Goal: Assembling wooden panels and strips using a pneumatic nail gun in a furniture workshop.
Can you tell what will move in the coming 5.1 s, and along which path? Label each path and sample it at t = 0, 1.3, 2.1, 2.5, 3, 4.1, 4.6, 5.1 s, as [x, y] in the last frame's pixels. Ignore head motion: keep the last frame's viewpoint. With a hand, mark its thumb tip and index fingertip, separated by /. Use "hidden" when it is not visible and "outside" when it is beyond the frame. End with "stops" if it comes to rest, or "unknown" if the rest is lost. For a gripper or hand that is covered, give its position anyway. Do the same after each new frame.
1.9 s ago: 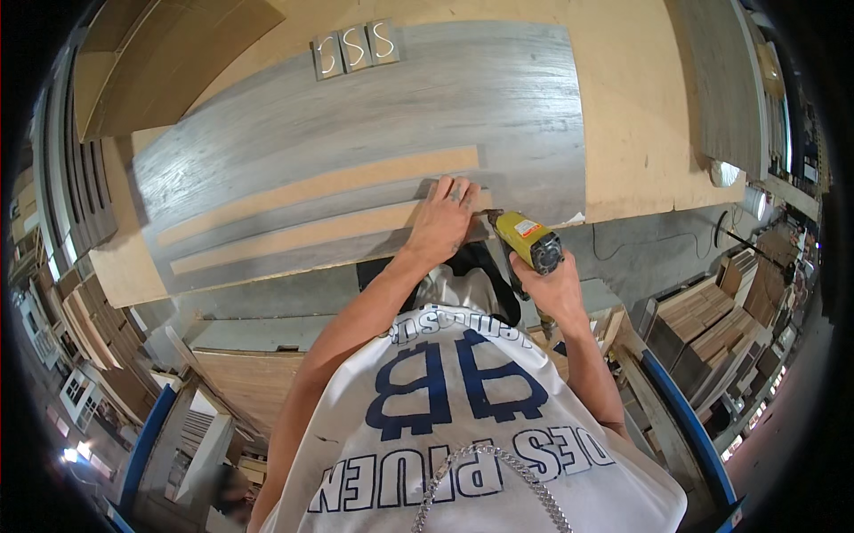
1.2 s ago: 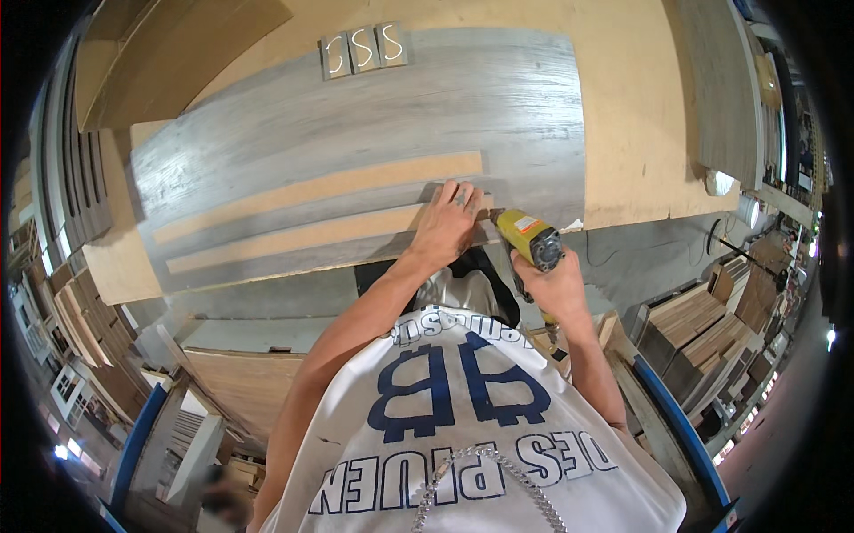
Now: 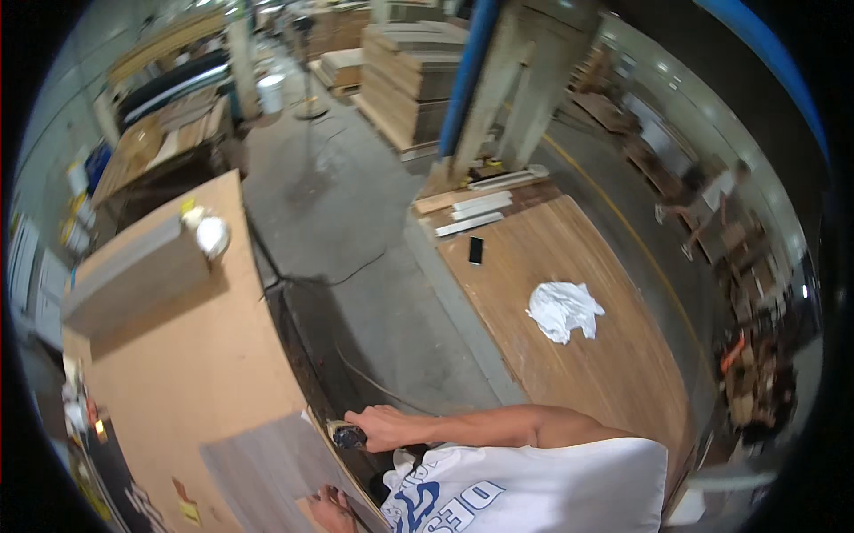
yellow pneumatic nail gun: [347, 434] [348, 469] [341, 474] [351, 473] [359, 510] [350, 510] [347, 510] [267, 473]
long wooden strip: hidden hidden [350, 509] [350, 509] outside outside outside outside
left hand: [341, 489]/[330, 485] [350, 496]/[333, 489] [370, 518]/[347, 520] [360, 503]/[340, 512] [366, 504]/[346, 511] [372, 504]/[344, 508] [373, 503]/[346, 507] [423, 523]/[414, 516]
right hand: [360, 441]/[354, 425] [363, 475]/[349, 459] [356, 478]/[338, 461] [365, 481]/[352, 464] [377, 514]/[358, 499] [368, 515]/[353, 502] [363, 515]/[351, 503] [318, 496]/[296, 491]

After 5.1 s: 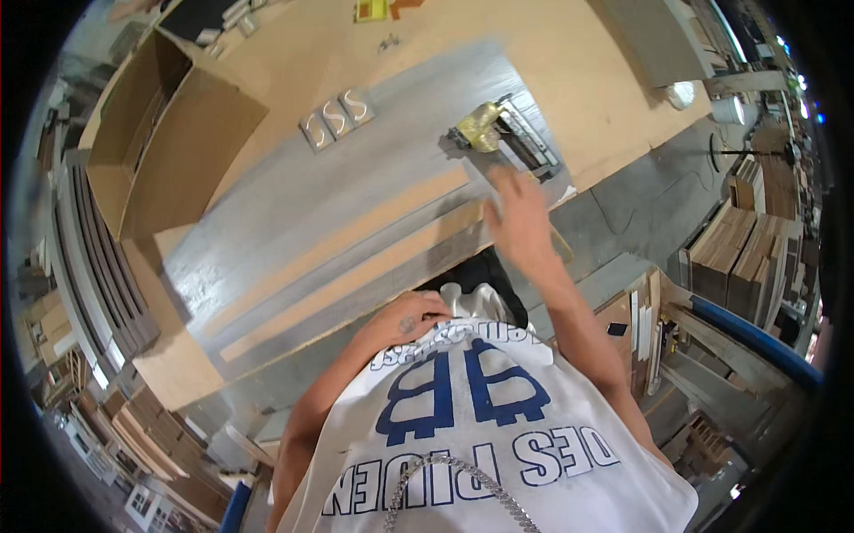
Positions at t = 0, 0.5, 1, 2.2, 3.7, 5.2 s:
left hand: [442, 326]/[450, 314] [431, 317]/[435, 310] [478, 321]/[467, 310] [490, 307]/[488, 296] [501, 334]/[489, 329] [498, 310]/[498, 301]
right hand: [490, 204]/[495, 176] [457, 329]/[463, 320] [479, 320]/[477, 310] [495, 309]/[491, 305] [514, 337]/[510, 325] [504, 312]/[499, 291]

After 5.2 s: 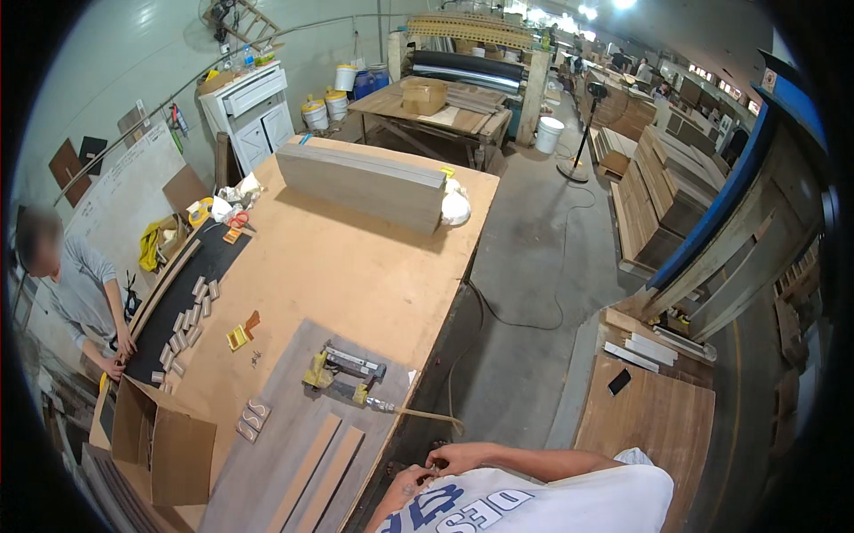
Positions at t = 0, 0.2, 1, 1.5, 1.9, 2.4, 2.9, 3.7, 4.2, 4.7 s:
left hand: [433, 479]/[434, 473] [435, 478]/[433, 473] [426, 478]/[422, 478] [428, 480]/[423, 475] [426, 475]/[424, 469] [429, 471]/[425, 471] [421, 468]/[416, 467] [420, 474]/[418, 473] stops

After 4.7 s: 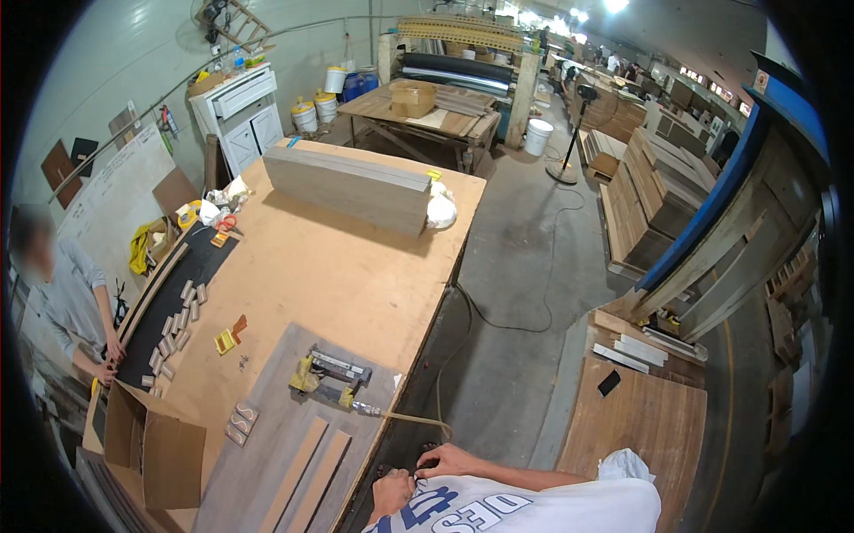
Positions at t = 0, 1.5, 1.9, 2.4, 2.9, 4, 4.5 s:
long wooden strip: [320, 484] [320, 484] [320, 484] [320, 484] [320, 484] [320, 484] [294, 520]
left hand: [414, 479]/[406, 480] outside outside outside outside [355, 532]/[359, 532] [336, 493]/[316, 484]
right hand: [419, 475]/[422, 468] [458, 484]/[453, 473] [413, 502]/[417, 490] [398, 496]/[405, 485] [424, 478]/[433, 468] [381, 432]/[384, 430] [359, 444]/[336, 428]

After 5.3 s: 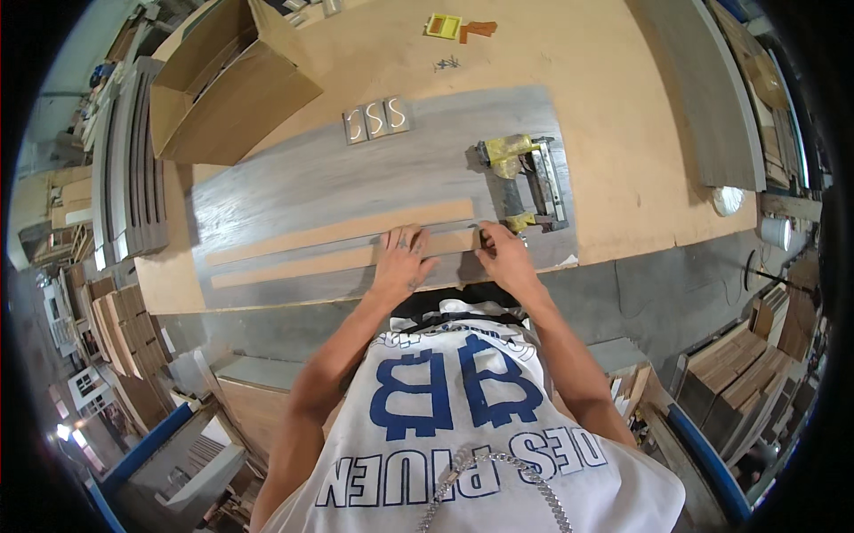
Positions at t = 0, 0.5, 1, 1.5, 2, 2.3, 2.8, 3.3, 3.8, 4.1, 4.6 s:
small wooden block with glue: [396, 115] [396, 115] [404, 104] [416, 94] [427, 88] [457, 198] [465, 210] [468, 210] [465, 209] stops
left hand: [433, 259]/[428, 228] [429, 232]/[428, 205] [418, 230]/[415, 201] [420, 233]/[418, 205] [424, 228]/[420, 200] [400, 242]/[398, 212] [423, 238]/[418, 204] [426, 233]/[425, 204] [423, 233]/[423, 204] [421, 232]/[419, 203] [433, 225]/[430, 194]
right hand: [479, 253]/[483, 226] [411, 138]/[421, 110] [412, 131]/[434, 99] [434, 110]/[442, 67] [446, 102]/[459, 83] [479, 220]/[490, 197] [468, 228]/[463, 200] stops

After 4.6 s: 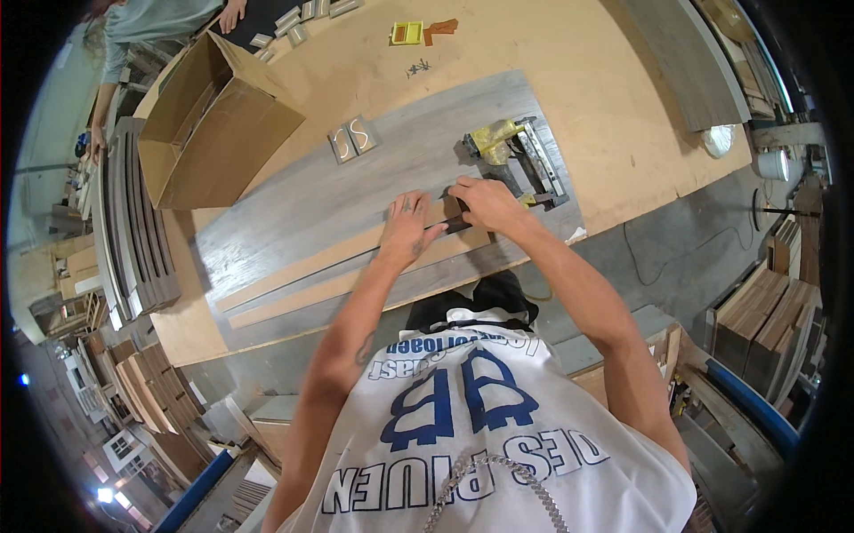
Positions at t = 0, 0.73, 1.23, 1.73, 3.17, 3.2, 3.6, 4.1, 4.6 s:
yellow pneumatic nail gun: [514, 157] [514, 157] [514, 157] [514, 157] [483, 216] [483, 216] [479, 216] [473, 202] [503, 219]
left hand: [435, 226]/[425, 196] [440, 228]/[432, 200] [440, 229]/[433, 201] [442, 228]/[434, 200] [454, 224]/[446, 205] [455, 224]/[447, 206] [453, 224]/[445, 203] [455, 224]/[446, 203] [433, 235]/[424, 205]
right hand: [468, 216]/[458, 197] [451, 226]/[465, 192] [465, 219]/[451, 193] [462, 228]/[461, 188] [490, 229]/[506, 235] [492, 229]/[505, 233] [487, 227]/[505, 235] [485, 211]/[494, 218] [508, 228]/[525, 237]

